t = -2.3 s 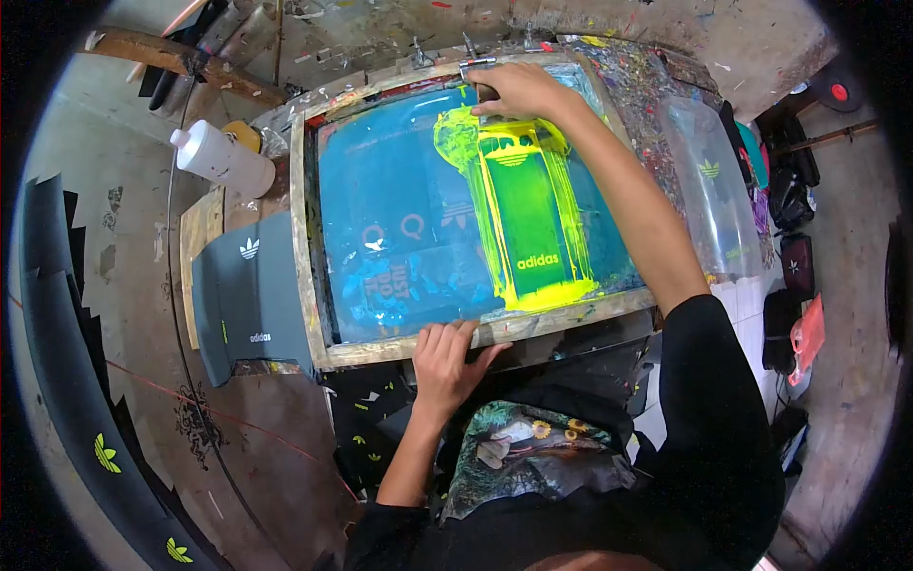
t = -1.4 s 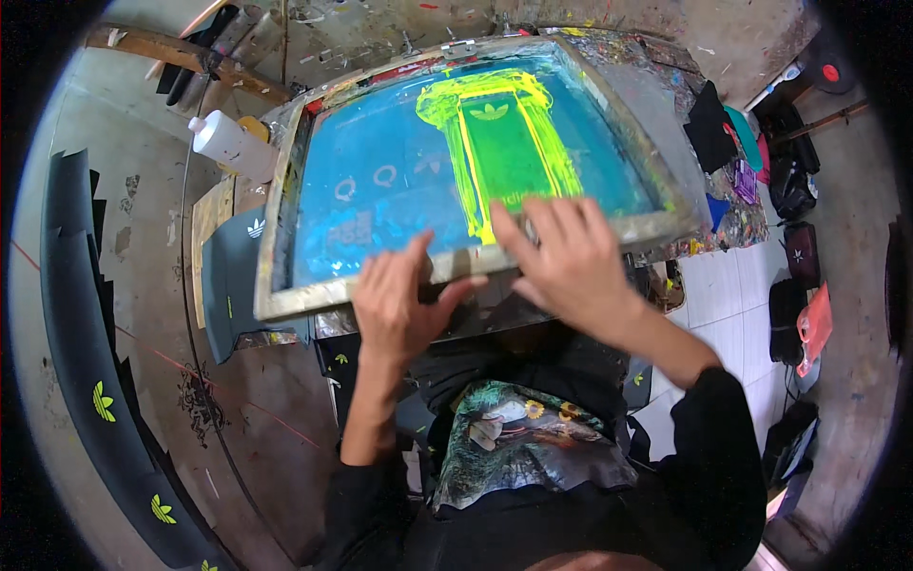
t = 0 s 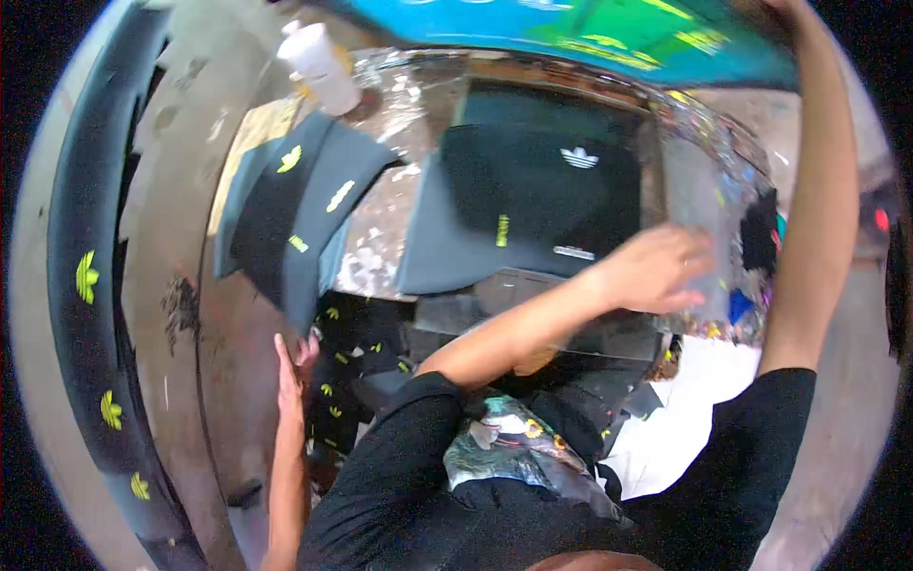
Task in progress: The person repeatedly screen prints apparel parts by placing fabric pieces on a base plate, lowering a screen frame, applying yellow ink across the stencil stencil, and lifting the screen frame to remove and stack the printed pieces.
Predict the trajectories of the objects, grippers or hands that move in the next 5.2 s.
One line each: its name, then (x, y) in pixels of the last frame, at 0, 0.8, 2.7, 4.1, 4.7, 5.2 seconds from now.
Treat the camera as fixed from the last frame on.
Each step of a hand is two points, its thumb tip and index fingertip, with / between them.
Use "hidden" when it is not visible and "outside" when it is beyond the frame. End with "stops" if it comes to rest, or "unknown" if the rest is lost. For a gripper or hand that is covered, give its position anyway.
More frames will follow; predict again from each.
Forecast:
wooden screen printing frame with blue mesh: (571, 31) outside outside (532, 185) stops
small ink squeegee: hidden hidden hidden (601, 129) (588, 128) (578, 188)
clear alignment sheet with yellow logo: (699, 228) (728, 228) stops
gray fabric panel with logo: (521, 207) (538, 218) (544, 219) hidden hidden hidden
left hand: (697, 304)/(710, 261) (447, 248)/(442, 176) (530, 254)/(536, 227) (510, 318)/(495, 281) stops
right hand: outside outside outside (573, 122)/(587, 103) (559, 117)/(576, 103) (562, 192)/(569, 174)

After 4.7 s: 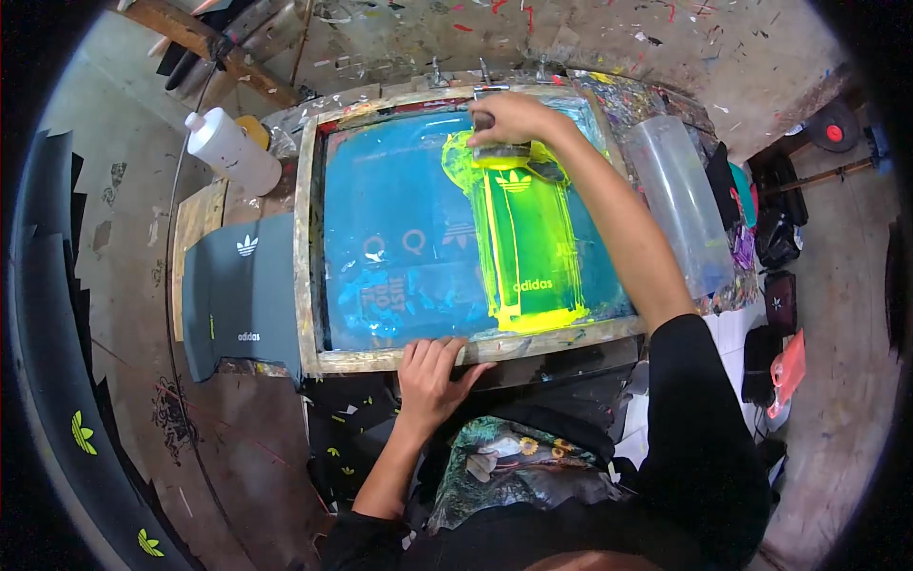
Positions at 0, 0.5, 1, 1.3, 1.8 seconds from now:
wooden screen printing frame with blue mesh: (461, 226) (458, 227) (460, 233) (472, 233) (490, 202)
small ink squeegee: (502, 147) (508, 218) (522, 226) (531, 328) (578, 210)
left hand: (483, 363)/(463, 341) (482, 364)/(460, 341) (480, 363)/(459, 340) (482, 358)/(460, 333) (471, 286)/(430, 268)
right hand: (470, 146)/(483, 125) (494, 227)/(496, 206) (493, 237)/(508, 215) (508, 337)/(520, 319) (545, 239)/(552, 144)

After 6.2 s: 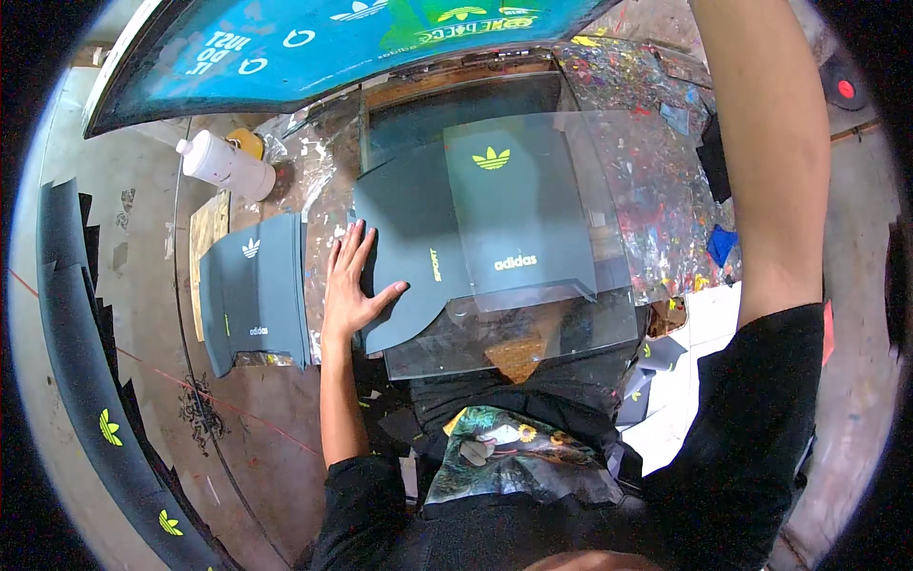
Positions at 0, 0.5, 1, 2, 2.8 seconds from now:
wooden screen printing frame with blue mesh: hidden (358, 28) (401, 55) (444, 209) (450, 212)
small ink squeegee: hidden hidden hidden (487, 119) (521, 297)
clear alignment sheet with yellow logo: (535, 210) (535, 210) (649, 188) (670, 193) (670, 193)
gray fabric panel with logo: (471, 236) (470, 235) (462, 255) stops
left hand: (402, 286)/(373, 229) (454, 282)/(447, 244) (651, 314)/(660, 230) (473, 343)/(448, 317) (473, 338)/(445, 314)

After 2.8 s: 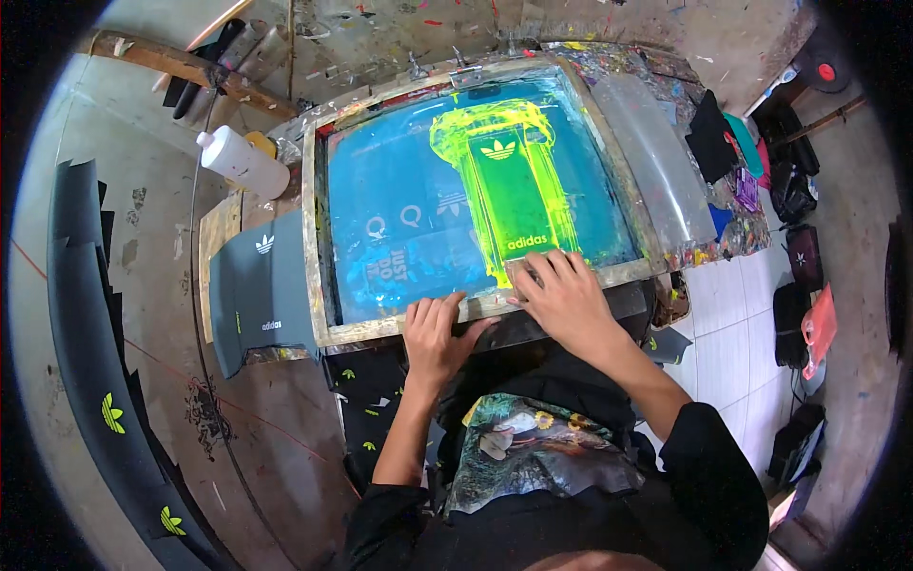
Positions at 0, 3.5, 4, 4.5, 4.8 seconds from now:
wooden screen printing frame with blue mesh: (464, 197) hidden hidden hidden (393, 15)
gray fabric panel with logo: (265, 288) (478, 226) stops
left hand: (488, 320)/(461, 293) (427, 304)/(397, 245) unknown

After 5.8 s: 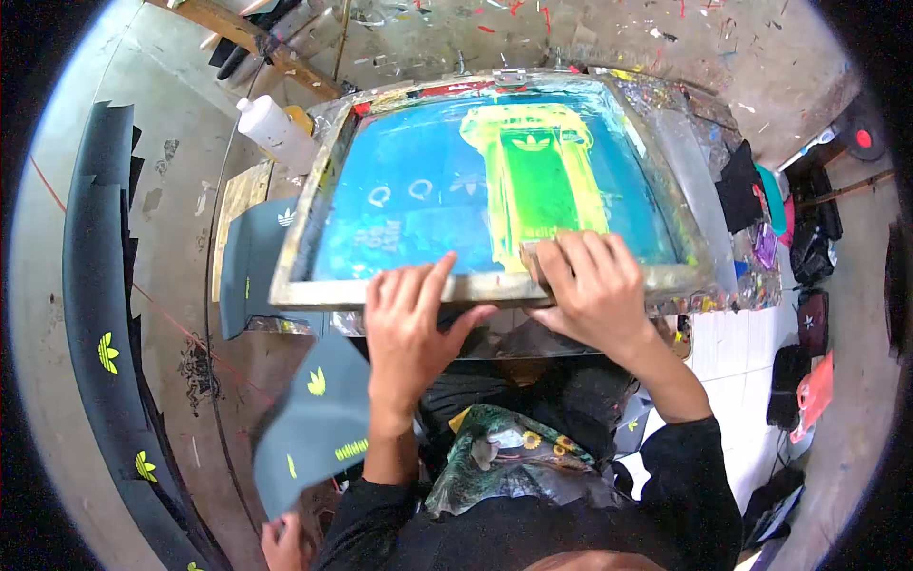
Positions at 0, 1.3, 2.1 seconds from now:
wooden screen printing frame with blue mesh: (485, 183) (484, 208) (484, 213)
small ink squeegee: (549, 260) (543, 266) (534, 248)
left hand: (483, 309)/(445, 253) (492, 334)/(470, 307) (492, 337)/(470, 320)
right hand: (537, 303)/(545, 250) (529, 272)/(538, 246) (526, 251)/(524, 238)

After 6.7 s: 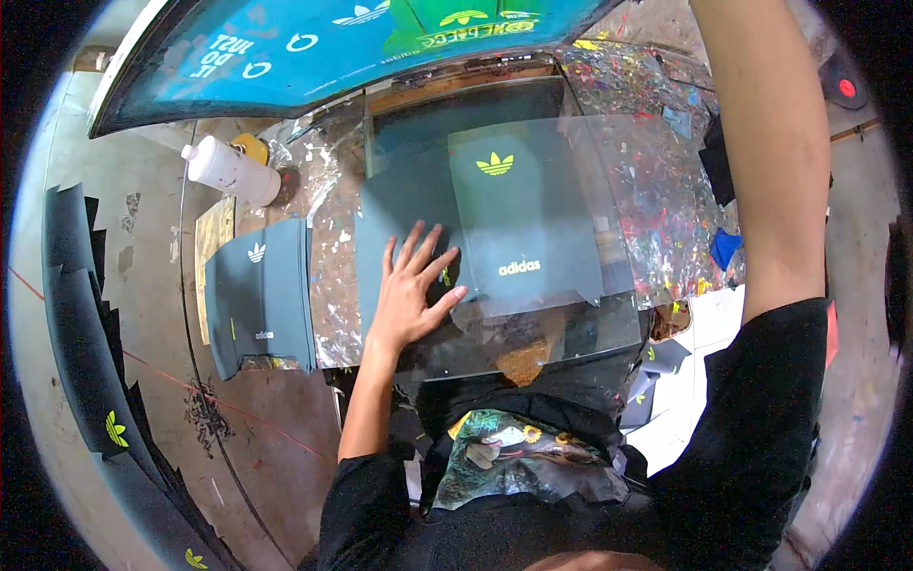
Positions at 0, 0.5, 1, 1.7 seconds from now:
wooden screen printing frame with blue mesh: hidden (419, 54) (452, 223) (443, 218)
small ink squeegee: hidden hidden (524, 298) (487, 131)
clear alignment sheet with yellow logo: (539, 214) (658, 198) (716, 208) (716, 208)
left hand: (461, 291)/(454, 251) (637, 309)/(647, 232) (473, 348)/(441, 316) (474, 349)/(448, 324)

